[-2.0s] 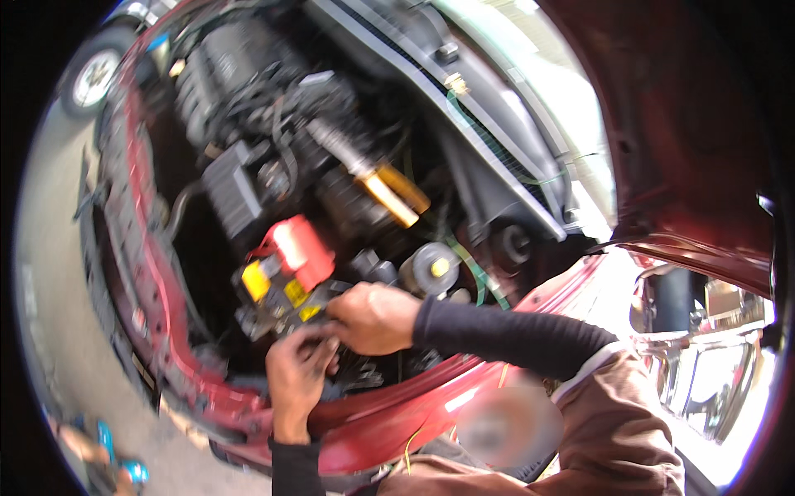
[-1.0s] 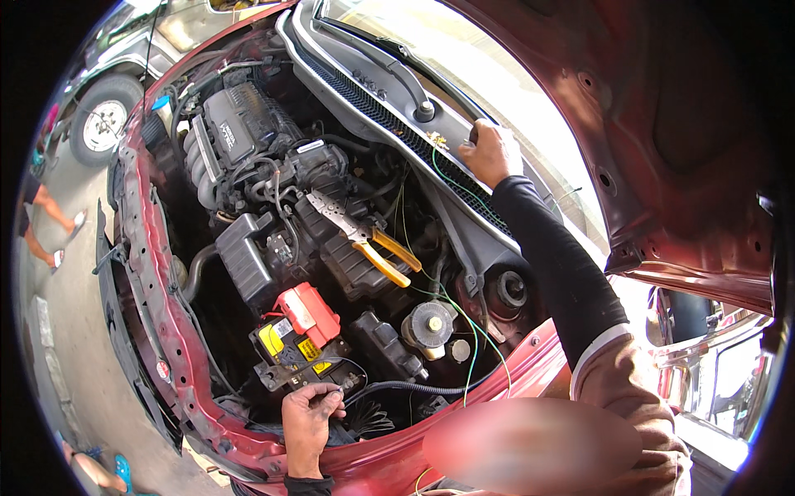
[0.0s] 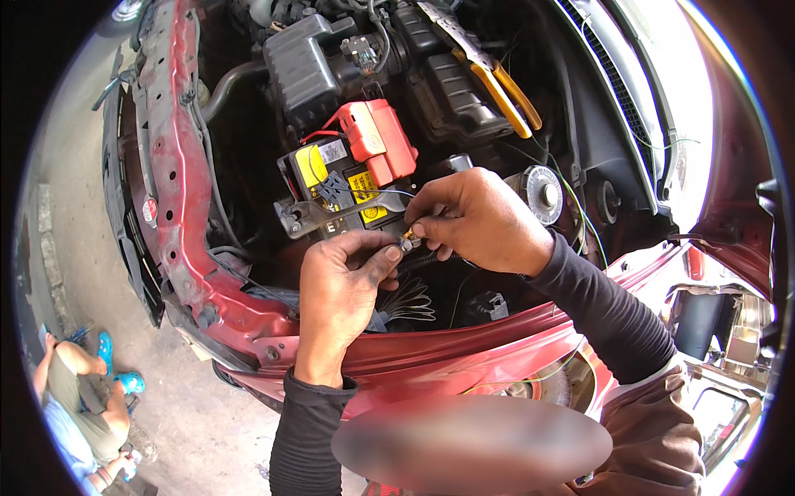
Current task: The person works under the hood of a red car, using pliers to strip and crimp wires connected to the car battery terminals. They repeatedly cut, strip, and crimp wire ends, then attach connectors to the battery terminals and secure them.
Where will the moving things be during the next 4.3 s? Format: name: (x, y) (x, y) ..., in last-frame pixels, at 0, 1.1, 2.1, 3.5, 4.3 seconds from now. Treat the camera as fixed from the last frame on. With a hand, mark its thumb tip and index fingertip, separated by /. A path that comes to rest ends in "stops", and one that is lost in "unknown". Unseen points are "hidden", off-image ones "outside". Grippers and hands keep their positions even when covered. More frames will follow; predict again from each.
yellow-handled wire stripper/crimper: (482, 63) (482, 63) (510, 67) (493, 229) (489, 228)
small brass crimp terminal: (409, 234) (407, 239) (387, 244) stops
thin black wire: (400, 192) (394, 195) (418, 211) (412, 200) (412, 198)
black corrugated wiring harness: (429, 259) hidden (480, 263) stops
left hand: (399, 248)/(398, 244) (410, 249)/(400, 246) (387, 248)/(388, 242) stops
right hand: (421, 228)/(413, 222) (421, 231)/(404, 226) (534, 130)/(544, 97) (543, 242)/(541, 227) (544, 239)/(538, 221)

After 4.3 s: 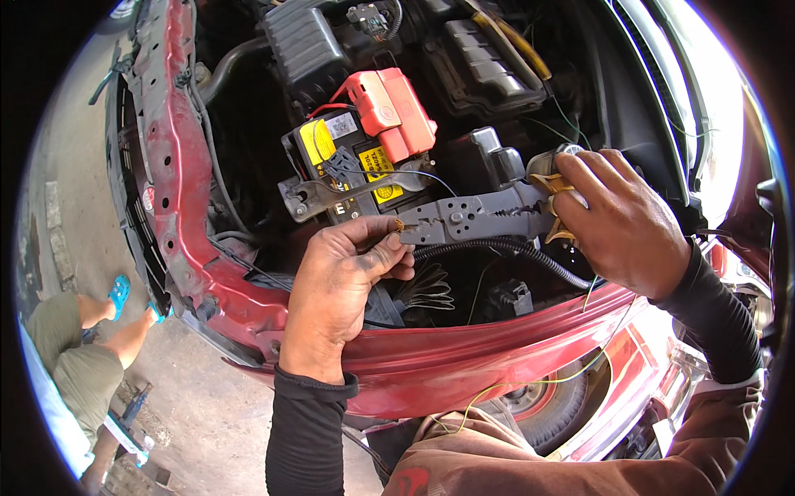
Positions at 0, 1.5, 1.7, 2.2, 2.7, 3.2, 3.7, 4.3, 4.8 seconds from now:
yellow-handled wire stripper/crimper: (518, 212) (500, 243) (503, 230) (480, 240) (479, 240) (478, 246) (478, 237) (524, 244) (513, 237)
small brass crimp terminal: (400, 226) (385, 207) (387, 211) (390, 212) (395, 210) (397, 212) (392, 209) (403, 225) (397, 218)
left hand: (399, 235)/(406, 226) (387, 221)/(393, 209) (390, 228)/(396, 213) (393, 230)/(401, 210) (389, 228)/(400, 216) (391, 227)/(403, 219) (389, 225)/(398, 216) (396, 227)/(406, 224) (394, 230)/(405, 226)
right hand: (576, 226)/(570, 205) (544, 277)/(545, 249) (552, 266)/(546, 228) (532, 276)/(527, 243) (530, 273)/(527, 250) (526, 283)/(527, 256) (532, 275)/(520, 248) (574, 264)/(570, 235) (566, 259)/(558, 229)

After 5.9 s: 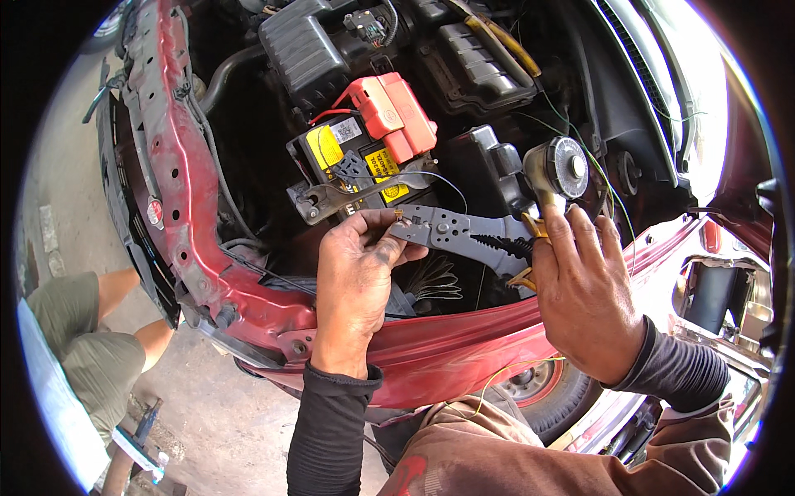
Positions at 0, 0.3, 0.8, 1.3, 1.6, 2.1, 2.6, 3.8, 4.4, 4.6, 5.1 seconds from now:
yellow-handled wire stripper/crimper: (507, 244) (501, 246) (502, 236) (506, 230) (501, 221) (487, 234) (486, 232) (644, 84) (654, 81) stops
black relay socket: (352, 170) (352, 170) (352, 170) (352, 170) (352, 170) (352, 170) (352, 170) hidden hidden (394, 132) (434, 215)
small brass crimp terminal: (399, 216) (395, 213) (389, 213) (390, 214) (400, 217) (397, 218) (393, 216) (403, 218) (411, 215) (413, 214) (426, 229)
thin black wire: (443, 179) (444, 179) (440, 172) (440, 176) (440, 176) (442, 184) (441, 177) (435, 194) (401, 187) (389, 185) (404, 183)
black corrugated wiring harness: hidden hidden hidden hidden hidden hidden hidden (504, 237) (495, 229) (492, 226) hidden
left hand: (403, 226)/(404, 215) (399, 226)/(402, 213) (394, 224)/(400, 213) (396, 225)/(406, 216) (401, 230)/(408, 221) (402, 232)/(411, 217) (399, 234)/(409, 218) (398, 221)/(403, 220) (410, 222)/(413, 221) (412, 221)/(414, 220) (422, 232)/(424, 229)
right hand: (545, 268)/(554, 241) (542, 274)/(548, 249) (547, 259)/(544, 235) (546, 247)/(543, 225) (549, 238)/(539, 207) (533, 257)/(525, 227) (521, 252)/(520, 231) (648, 108)/(666, 107) (352, 191)/(358, 160) (412, 164)/(396, 120) (468, 232)/(433, 190)

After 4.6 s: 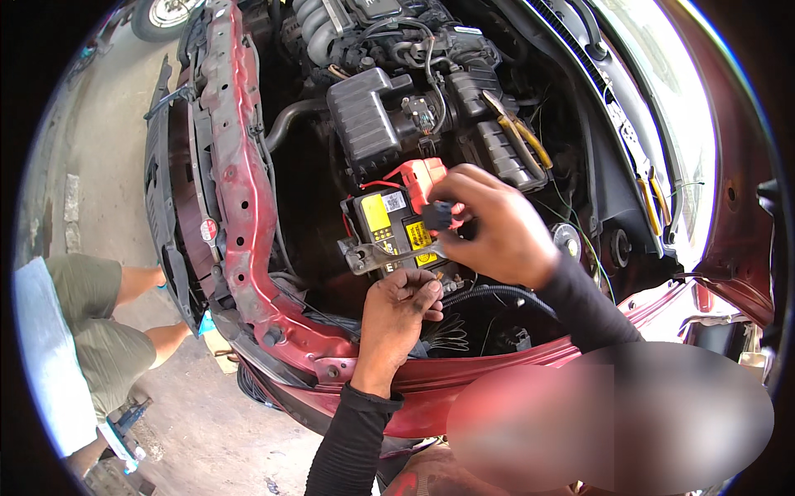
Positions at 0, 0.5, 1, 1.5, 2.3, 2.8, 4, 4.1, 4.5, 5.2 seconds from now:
black relay socket: (437, 216) (457, 280) (458, 287) (453, 284) (447, 284) (454, 290) (432, 281) (438, 288) (472, 301) (450, 293)
thin black wire: (422, 250) (434, 250) (437, 251) (443, 246) (440, 247) (455, 255) (454, 269) (454, 270) (462, 262) (422, 254)
black corrugated wiring harness: (499, 291) hidden hidden hidden hidden (520, 299) (516, 320) (515, 316) hidden hidden
left hand: (437, 282)/(438, 281) (444, 292)/(445, 289) (446, 293)/(446, 292) (441, 293)/(432, 275) (440, 294)/(440, 288) (456, 315)/(455, 276) (444, 306)/(431, 267) (447, 310)/(437, 272) (465, 328)/(462, 287) (326, 215)/(325, 204)
right hand: (446, 240)/(438, 204) (481, 295)/(458, 261) (482, 298)/(457, 266) (475, 300)/(452, 268) (471, 305)/(453, 270) (598, 450)/(583, 438) (695, 431)/(674, 437) (691, 427)/(668, 438) (511, 349)/(496, 310) (462, 307)/(445, 278)

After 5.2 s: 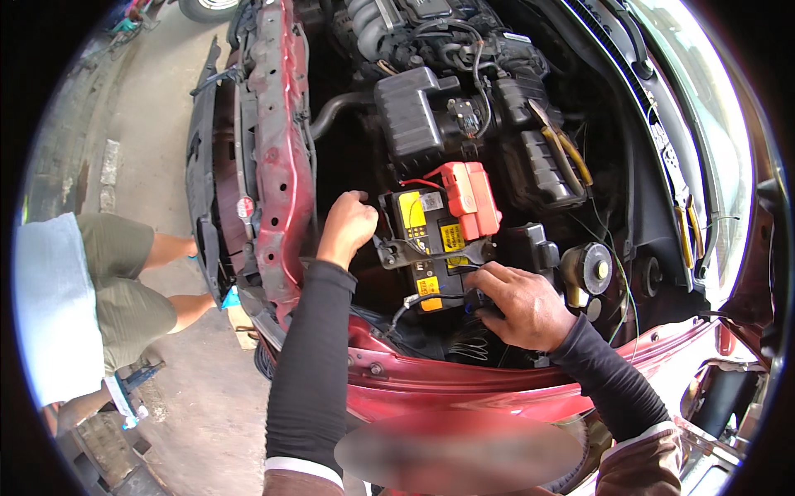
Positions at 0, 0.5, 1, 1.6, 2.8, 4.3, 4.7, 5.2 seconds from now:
black relay socket: (476, 299) (506, 318) (491, 319) hidden (486, 317) (475, 320) (489, 306) (496, 318)
thin black wire: (453, 257) (487, 272) (482, 269) (501, 278) (483, 296) (472, 275) (494, 269) (499, 264)
left hand: (364, 208)/(364, 196) (360, 218)/(358, 209) (466, 333)/(466, 321) (457, 331)/(465, 324) (459, 342)/(469, 331) (471, 337)/(471, 325) (475, 335)/(474, 326) (477, 335)/(479, 329)
right hand: (486, 315)/(473, 284) (510, 337)/(498, 305) (502, 337)/(485, 307) (518, 350)/(495, 315) (541, 356)/(532, 324) (491, 351)/(485, 339) (499, 347)/(493, 332) (505, 341)/(500, 320)

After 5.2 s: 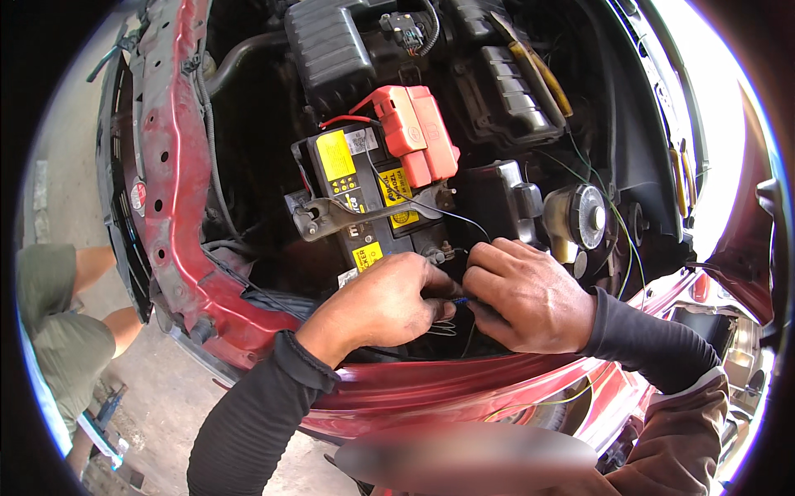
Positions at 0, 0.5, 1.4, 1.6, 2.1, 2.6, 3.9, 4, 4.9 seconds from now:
yellow-handled long-nose pliers: (528, 60) (528, 60) (528, 60) (528, 60) (528, 60) (528, 60) (465, 317) (451, 308) (441, 284)
black relay socket: (466, 289) (478, 306) (438, 263) (414, 264) (404, 272) (370, 263) (339, 244) (334, 245) (350, 251)
thin black wire: (462, 217) (454, 226) (424, 234) hidden hidden hidden (455, 273) (449, 266) (448, 255)
black corrugated wiring harness: hidden hidden hidden hidden hidden (480, 280) (496, 250) (499, 220) (513, 185)
left hand: (443, 310)/(443, 302) (446, 306)/(443, 296) (454, 290)/(435, 244) (420, 287)/(405, 255) (457, 300)/(427, 272) (402, 248)/(399, 249) (381, 243)/(366, 243) (373, 234)/(363, 234) (393, 235)/(388, 235)
right hand: (480, 315)/(471, 291) (489, 321)/(464, 291) (481, 294)/(479, 273) (472, 280)/(469, 264) (462, 284)/(449, 256) (567, 244)/(571, 213) (482, 349)/(495, 333) (468, 338)/(479, 325) (440, 312)/(458, 295)

